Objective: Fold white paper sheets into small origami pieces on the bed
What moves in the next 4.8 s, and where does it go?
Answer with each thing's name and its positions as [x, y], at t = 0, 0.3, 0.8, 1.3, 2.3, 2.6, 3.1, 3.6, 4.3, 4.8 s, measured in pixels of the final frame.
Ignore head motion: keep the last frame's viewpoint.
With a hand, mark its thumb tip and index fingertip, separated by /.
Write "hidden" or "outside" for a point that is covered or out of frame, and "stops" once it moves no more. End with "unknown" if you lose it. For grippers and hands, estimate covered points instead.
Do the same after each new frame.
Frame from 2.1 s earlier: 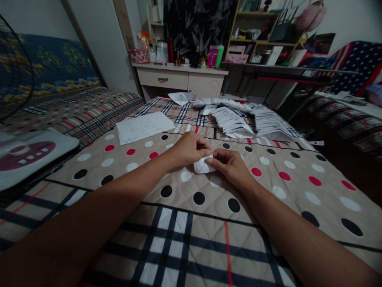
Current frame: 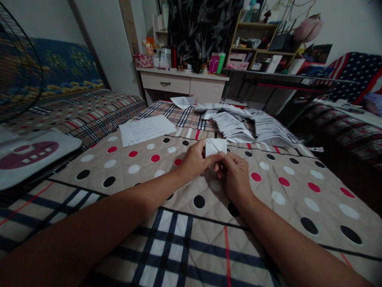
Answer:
small white folded origami piece: [216, 147] [212, 152] [216, 154] [214, 155] [209, 157] stops
left hand: [226, 154]/[214, 150] [208, 137]/[204, 153] [213, 151]/[209, 158] [217, 150]/[214, 156] [200, 148]/[204, 150] [201, 152]/[206, 153] [207, 167]/[205, 158] [207, 162]/[204, 160] [209, 157]/[205, 156] [204, 151]/[203, 149]
right hand: [219, 152]/[217, 166] [210, 156]/[209, 171] [211, 155]/[214, 159] [218, 152]/[217, 154] [225, 152]/[221, 151] [219, 158]/[214, 155] [219, 161]/[217, 161] [214, 161]/[215, 162] [216, 158]/[219, 163] [216, 157]/[226, 162]

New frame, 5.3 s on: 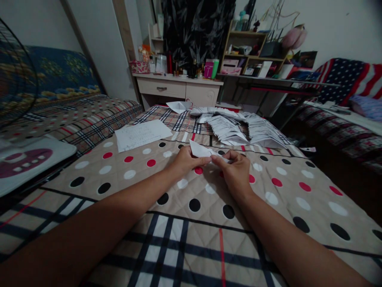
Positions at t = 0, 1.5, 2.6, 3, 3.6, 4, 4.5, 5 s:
small white folded origami piece: [204, 151] [209, 151] [210, 150] [210, 150] [206, 158] [239, 141] [234, 138] [234, 138]
left hand: [213, 159]/[208, 153] [206, 146]/[205, 151] [203, 144]/[205, 150] [200, 149]/[202, 149] [202, 158]/[210, 152] [211, 155]/[208, 149] [209, 157]/[209, 150] [208, 161]/[212, 157]
right hand: [213, 155]/[222, 163] [215, 152]/[219, 152] [217, 150]/[212, 153] [224, 155]/[224, 145] [216, 158]/[210, 159] [246, 146]/[241, 147] [227, 148]/[228, 142] [216, 164]/[218, 152]

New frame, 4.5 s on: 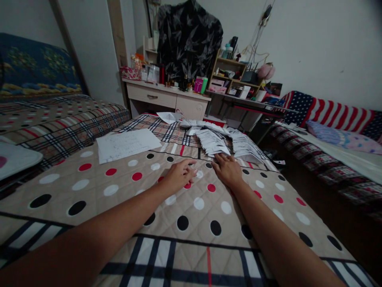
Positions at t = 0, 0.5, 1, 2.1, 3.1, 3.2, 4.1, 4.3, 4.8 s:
white paper sheet with handwriting: [127, 144] [127, 144] [127, 144] [130, 140] [204, 149] [200, 158] [197, 176] [196, 172] [191, 164]
left hand: [197, 170]/[197, 163] [196, 174]/[199, 170] [196, 174]/[200, 172] [137, 146]/[136, 141] [185, 154]/[183, 160] [184, 153]/[183, 156] [186, 168]/[193, 167] [186, 162]/[190, 159] [185, 161]/[181, 159]
right hand: [213, 162]/[214, 155] [204, 177]/[205, 165] [203, 175]/[205, 165] [203, 176]/[205, 166] [216, 165]/[216, 172] [216, 165]/[216, 172] [214, 165]/[212, 163] [217, 164]/[215, 161] [209, 171]/[214, 153]

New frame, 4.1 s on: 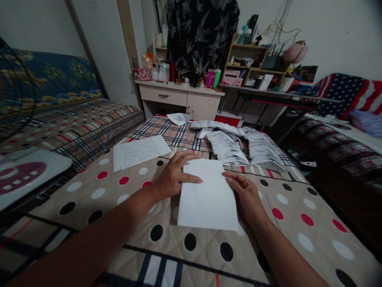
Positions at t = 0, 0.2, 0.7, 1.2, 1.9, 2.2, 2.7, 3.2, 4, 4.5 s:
white paper sheet with handwriting: [207, 194] [204, 191] [200, 177] [215, 168] [210, 177] [213, 176] [209, 179] [206, 175] [211, 180] [213, 182]
left hand: [195, 181]/[202, 180] [195, 176]/[199, 172] [194, 172]/[190, 168] [189, 173]/[192, 159] [199, 176]/[191, 182] [198, 174]/[195, 179] [197, 172]/[192, 177] [188, 160]/[191, 166] [195, 167]/[194, 168] [193, 167]/[194, 169]
right hand: [226, 178]/[224, 174] [230, 177]/[227, 172] [220, 185]/[226, 165] [225, 179]/[222, 180] [223, 179]/[223, 179] [230, 177]/[228, 182] [227, 178]/[224, 178] [225, 177]/[221, 181] [234, 175]/[234, 178] [235, 174]/[237, 180]

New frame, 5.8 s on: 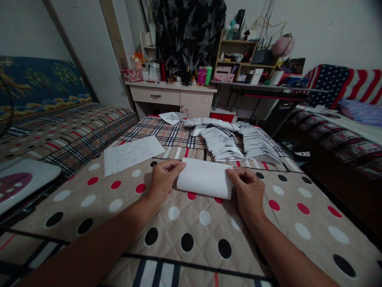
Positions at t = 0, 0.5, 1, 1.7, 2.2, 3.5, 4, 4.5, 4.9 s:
white paper sheet with handwriting: [205, 179] [205, 178] [205, 181] [199, 187] [202, 188] [206, 190] [195, 188] [192, 180] [200, 176]
left hand: [186, 163]/[184, 164] [186, 164]/[184, 165] [186, 164]/[182, 166] [183, 171]/[188, 172] [195, 180]/[194, 176] [189, 185]/[195, 169] [191, 179]/[194, 164] [181, 168]/[183, 159] [186, 161]/[189, 163]
right hand: [229, 170]/[232, 175] [229, 169]/[233, 176] [228, 170]/[233, 178] [220, 179]/[227, 182] [220, 179]/[226, 183] [167, 169]/[186, 158] [203, 194]/[212, 172] [195, 208]/[195, 186] [213, 192]/[201, 186]

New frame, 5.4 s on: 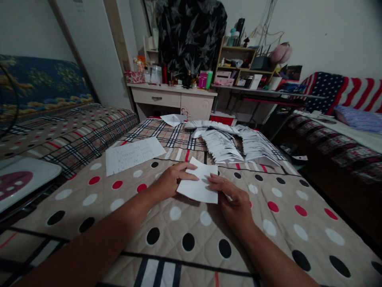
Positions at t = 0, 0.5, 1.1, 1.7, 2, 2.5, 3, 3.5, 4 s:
white paper sheet with handwriting: [199, 181] [200, 175] [201, 169] [200, 166] [201, 170] [201, 178] stops
left hand: [193, 185]/[200, 180] [192, 183]/[192, 181] [193, 174]/[192, 171] [196, 173]/[194, 176] [197, 177]/[195, 176] [195, 172]/[194, 173] [192, 170]/[190, 170] stops
right hand: [218, 190]/[207, 189] [212, 183]/[208, 189] [212, 172]/[215, 178] [208, 176]/[212, 182] [209, 174]/[207, 177] [213, 171]/[211, 176] [217, 171]/[216, 172] [217, 170]/[221, 173] [216, 171]/[222, 175]

